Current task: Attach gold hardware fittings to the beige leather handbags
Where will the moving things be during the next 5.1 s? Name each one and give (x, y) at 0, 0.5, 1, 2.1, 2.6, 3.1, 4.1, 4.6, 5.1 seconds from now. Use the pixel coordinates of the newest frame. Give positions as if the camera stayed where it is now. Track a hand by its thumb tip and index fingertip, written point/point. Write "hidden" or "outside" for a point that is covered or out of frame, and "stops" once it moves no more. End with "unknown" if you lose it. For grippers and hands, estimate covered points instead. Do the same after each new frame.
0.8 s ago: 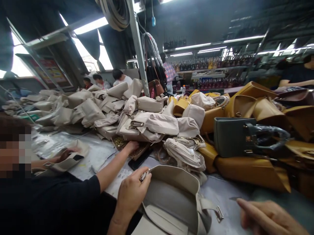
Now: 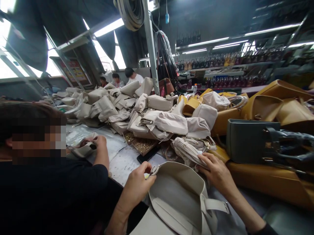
beige leather handbag: (178, 199) (177, 200) (179, 199) (177, 217) (176, 216) (175, 212) (180, 222) (182, 222) (183, 220)
beige zippered inner pouch: (190, 153) (197, 152) (197, 159) (168, 167) (171, 166) (174, 158) (182, 186) stops
left hand: (151, 176)/(153, 172) (152, 174)/(156, 169) (158, 183)/(164, 173) (152, 162)/(154, 160) (155, 160)/(155, 158) (153, 161)/(156, 156) (172, 182)/(171, 163) (173, 180)/(172, 160) (175, 176)/(171, 170)
right hand: (201, 165)/(198, 156) (214, 159)/(211, 152) (208, 156)/(204, 152) (190, 188)/(180, 183) (197, 183)/(194, 172) (204, 164)/(202, 163) (185, 167)/(182, 162) (179, 173)/(180, 166) (182, 173)/(184, 171)

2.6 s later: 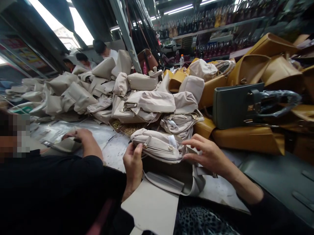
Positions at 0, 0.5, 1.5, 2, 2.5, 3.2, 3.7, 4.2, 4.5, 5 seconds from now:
beige leather handbag: (167, 186) (165, 185) (171, 190) (172, 191) (172, 189) (175, 187) (173, 190) (172, 190) stops
beige zippered inner pouch: (157, 146) (158, 138) (169, 162) (170, 161) (171, 162) (171, 163) (172, 167) (172, 168) stops
left hand: (140, 144)/(142, 141) (138, 146)/(142, 139) (161, 160)/(159, 143) (161, 158)/(158, 140) (163, 154)/(158, 150) (154, 152)/(158, 154) (166, 151)/(168, 146) (165, 149)/(167, 149) (167, 155)/(171, 150) (170, 153)/(167, 153)
right hand: (184, 156)/(181, 146) (189, 138)/(187, 137) (172, 144)/(169, 140) (166, 151)/(167, 144) (170, 150)/(171, 148) (178, 149)/(163, 143) (166, 152)/(166, 157) (168, 152)/(166, 151) (169, 152)/(171, 148) (178, 157)/(168, 152)

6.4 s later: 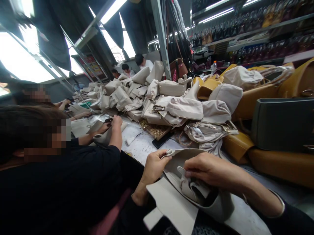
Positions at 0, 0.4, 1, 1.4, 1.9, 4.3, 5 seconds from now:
beige leather handbag: (194, 195) (192, 198) (193, 194) (186, 185) (179, 166) (181, 156) (181, 182)
beige zippered inner pouch: (196, 187) (196, 193) (191, 182) (186, 178) (174, 168) (174, 160) (182, 174)
left hand: (171, 158)/(173, 154) (173, 154)/(169, 153) (172, 150)/(171, 145) (173, 156)/(176, 153) (170, 157)/(172, 155) (172, 156)/(174, 155) (174, 151)/(177, 152)
right hand: (185, 172)/(192, 179) (181, 167)/(182, 172) (175, 159)/(179, 164) (175, 156)/(177, 163) (171, 145)/(176, 151) (155, 121)/(156, 120) (175, 144)/(175, 144)

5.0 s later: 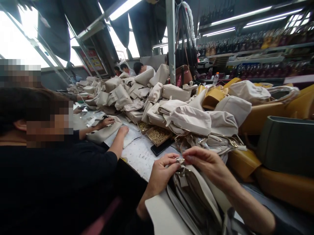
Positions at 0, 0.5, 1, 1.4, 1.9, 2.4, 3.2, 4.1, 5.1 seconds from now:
beige leather handbag: (191, 206) (188, 212) (188, 212) (188, 212) (188, 212) (187, 214) (187, 214) (191, 216) (199, 217)
beige zippered inner pouch: (192, 196) (192, 202) (191, 201) (191, 201) (191, 203) (191, 204) (190, 208) (193, 202) (193, 204)
left hand: (181, 164)/(183, 165) (180, 166)/(184, 166) (179, 166)/(184, 166) (179, 167)/(185, 167) (178, 168)/(185, 167) (179, 168)/(185, 167) (179, 170)/(181, 170) (175, 174)/(184, 166) (177, 165)/(172, 161)
right hand: (186, 158)/(184, 157) (186, 168)/(185, 171) (185, 167)/(185, 170) (185, 166)/(185, 169) (185, 166)/(184, 170) (186, 167)/(186, 172) (185, 168)/(183, 170) (189, 196)/(184, 202) (183, 174)/(181, 175)

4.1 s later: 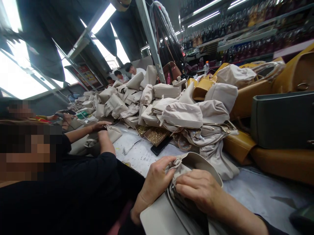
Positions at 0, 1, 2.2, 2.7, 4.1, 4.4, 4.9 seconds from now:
beige leather handbag: (186, 206) (198, 205) (193, 212) (188, 213) (188, 213) (185, 214) (183, 213)
left hand: (171, 170)/(178, 160) (173, 161)/(169, 158) (175, 161)/(171, 160) (174, 167)/(174, 157) (173, 160)/(173, 161) stops
right hand: (181, 187)/(178, 194) (180, 168)/(177, 170) (181, 164)/(178, 167) stops

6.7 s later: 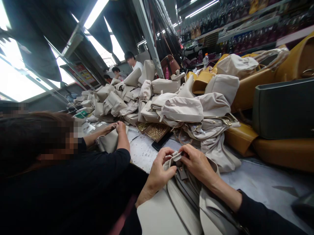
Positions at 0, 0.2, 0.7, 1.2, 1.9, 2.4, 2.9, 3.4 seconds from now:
beige leather handbag: (186, 206) (186, 206) (189, 202) (189, 199) (196, 196) (198, 193) (187, 198) (182, 195)
beige zippered inner pouch: (190, 191) (190, 191) (192, 187) (192, 181) (195, 179) (196, 180) (188, 189) (185, 189)
left hand: (173, 168)/(174, 155) (171, 167)/(172, 156) (176, 159)/(175, 154) (175, 155)/(176, 152) (176, 157)/(176, 153) (176, 155)/(175, 151) (168, 166)/(173, 161) (171, 168)/(173, 163)
right hand: (183, 157)/(180, 157) (183, 157)/(180, 157) (182, 155)/(180, 155) (181, 153)/(179, 154) (181, 155)/(179, 154) (181, 154)/(179, 154) (180, 163)/(172, 155) (180, 165)/(173, 164)

